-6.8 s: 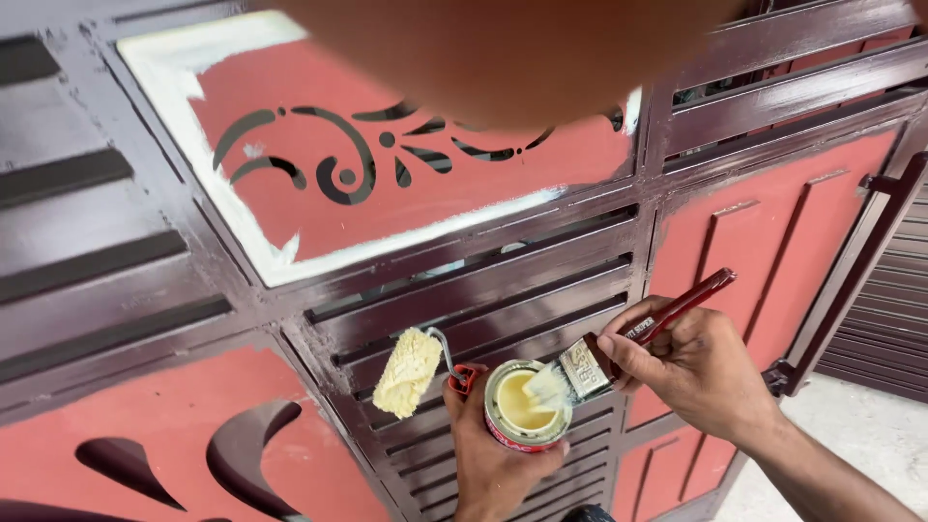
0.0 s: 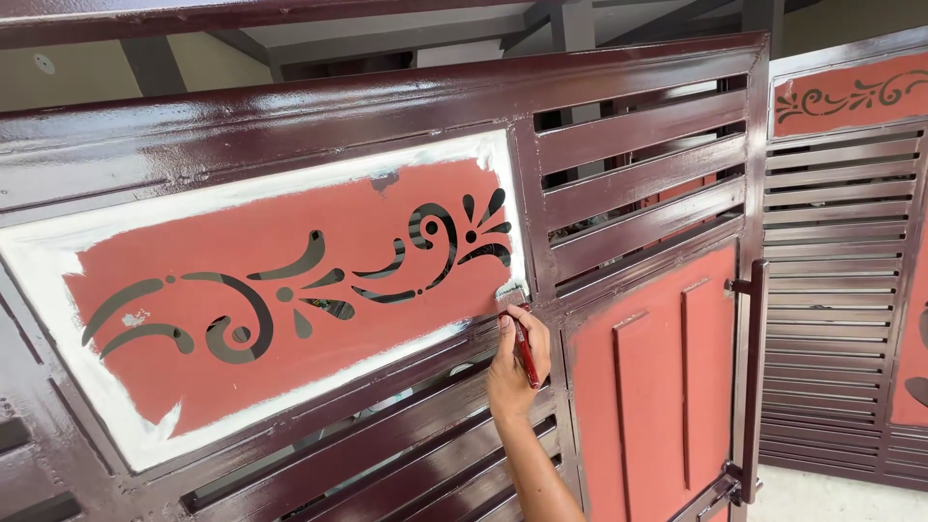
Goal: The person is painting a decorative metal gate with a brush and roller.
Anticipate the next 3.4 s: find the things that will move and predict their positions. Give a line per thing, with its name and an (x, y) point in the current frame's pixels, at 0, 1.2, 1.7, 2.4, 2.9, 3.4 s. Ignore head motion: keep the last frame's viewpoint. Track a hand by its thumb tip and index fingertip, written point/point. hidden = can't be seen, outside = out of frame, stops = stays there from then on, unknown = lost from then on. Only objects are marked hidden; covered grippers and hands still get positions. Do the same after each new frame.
paintbrush with dark red handle: (521, 334) (523, 325) (531, 349) outside (521, 503) outside
right hand: (506, 317)/(511, 311) (510, 318)/(510, 306) (518, 347)/(516, 336) outside (512, 515)/(513, 498) outside

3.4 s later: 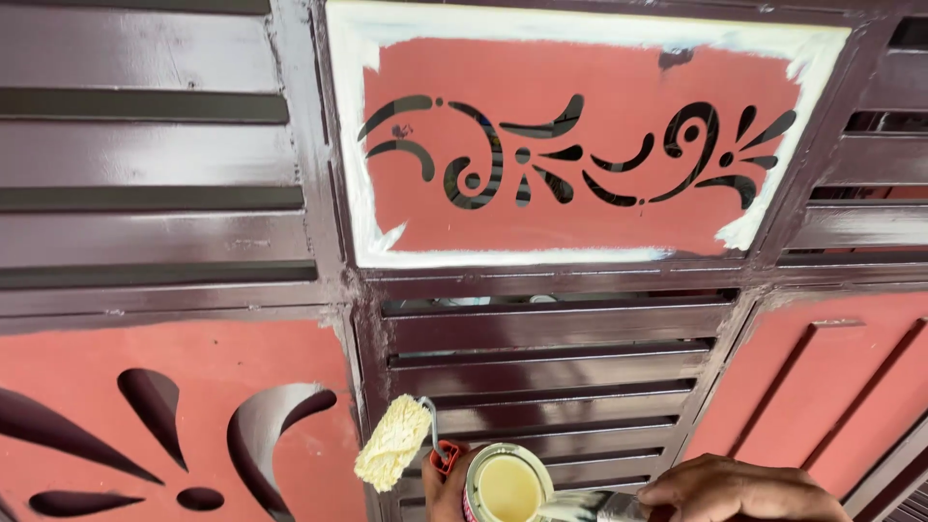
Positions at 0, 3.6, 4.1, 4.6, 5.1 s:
paintbrush with dark red handle: (631, 509) (754, 249) (752, 266) (687, 479) (663, 476)
small can of cream paint: (508, 487) (461, 500) (470, 507) (518, 511) (523, 516)
small paint roller with red handle: (400, 441) (327, 443) (335, 451) (398, 454) (413, 460)
left hand: (492, 481)/(483, 452) (431, 496)/(434, 485) (444, 465)/(441, 457) outside/(525, 476) outside/(523, 481)
right hand: (678, 518)/(673, 514) (741, 228)/(727, 240) (745, 241)/(717, 250) (677, 473)/(673, 458) (647, 477)/(647, 468)

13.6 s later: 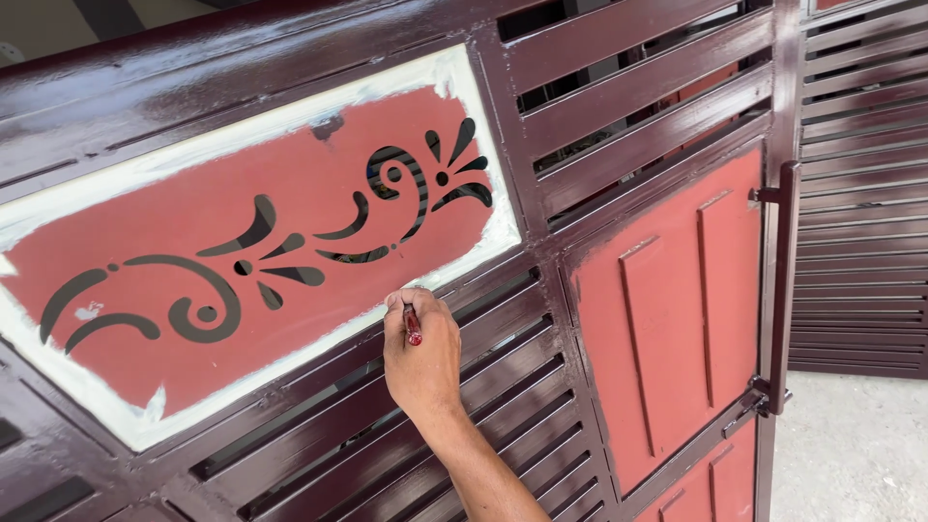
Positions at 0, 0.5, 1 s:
paintbrush with dark red handle: (412, 319) (402, 342) (532, 466)
right hand: (395, 302)/(394, 302) (391, 340)/(376, 340) (527, 460)/(519, 451)

